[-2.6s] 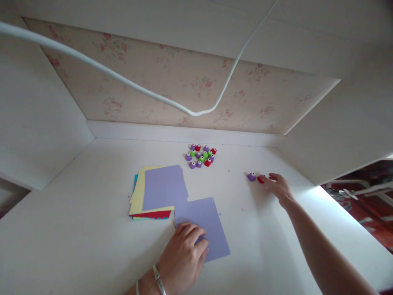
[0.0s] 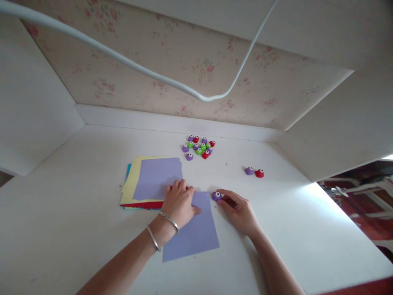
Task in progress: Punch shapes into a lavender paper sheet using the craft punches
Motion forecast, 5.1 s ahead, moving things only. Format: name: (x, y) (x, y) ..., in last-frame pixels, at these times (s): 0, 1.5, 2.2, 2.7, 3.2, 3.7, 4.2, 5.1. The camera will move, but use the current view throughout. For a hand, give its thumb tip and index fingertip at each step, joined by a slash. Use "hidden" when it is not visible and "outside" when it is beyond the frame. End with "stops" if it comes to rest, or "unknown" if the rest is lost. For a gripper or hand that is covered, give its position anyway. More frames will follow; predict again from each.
lavender paper sheet: (190, 224) (195, 224) (196, 224) stops
left hand: (198, 211)/(193, 194) (201, 191)/(203, 196) (201, 190)/(201, 197) (201, 191)/(200, 198) (201, 190)/(198, 200) (202, 190)/(200, 199) (203, 190)/(204, 196) (202, 191)/(204, 196)

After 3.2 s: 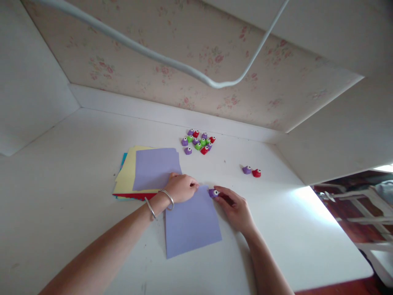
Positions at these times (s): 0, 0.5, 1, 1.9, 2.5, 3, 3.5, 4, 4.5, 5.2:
lavender paper sheet: (192, 218) (192, 218) (194, 219) (194, 220) (193, 219) (192, 219) (192, 220) (189, 218) (190, 221) (195, 233)
purple craft punch: (213, 193) (212, 194) (210, 194) (209, 193) (210, 193) (211, 194) (216, 195) (222, 189) (221, 182) (247, 178)
left hand: (198, 185)/(194, 195) (199, 185)/(196, 195) (200, 186)/(200, 192) (199, 187)/(201, 192) (201, 186)/(201, 191) (201, 186)/(201, 190) (201, 186)/(200, 192) (200, 186)/(198, 192) (201, 188)/(202, 191) (186, 244)/(194, 235)
right hand: (217, 197)/(214, 189) (216, 198)/(212, 191) (215, 199)/(211, 192) (210, 193)/(211, 194) (209, 193)/(211, 193) (211, 199)/(208, 188) (218, 199)/(213, 193) (224, 192)/(220, 185) (223, 185)/(221, 178) (247, 180)/(247, 177)

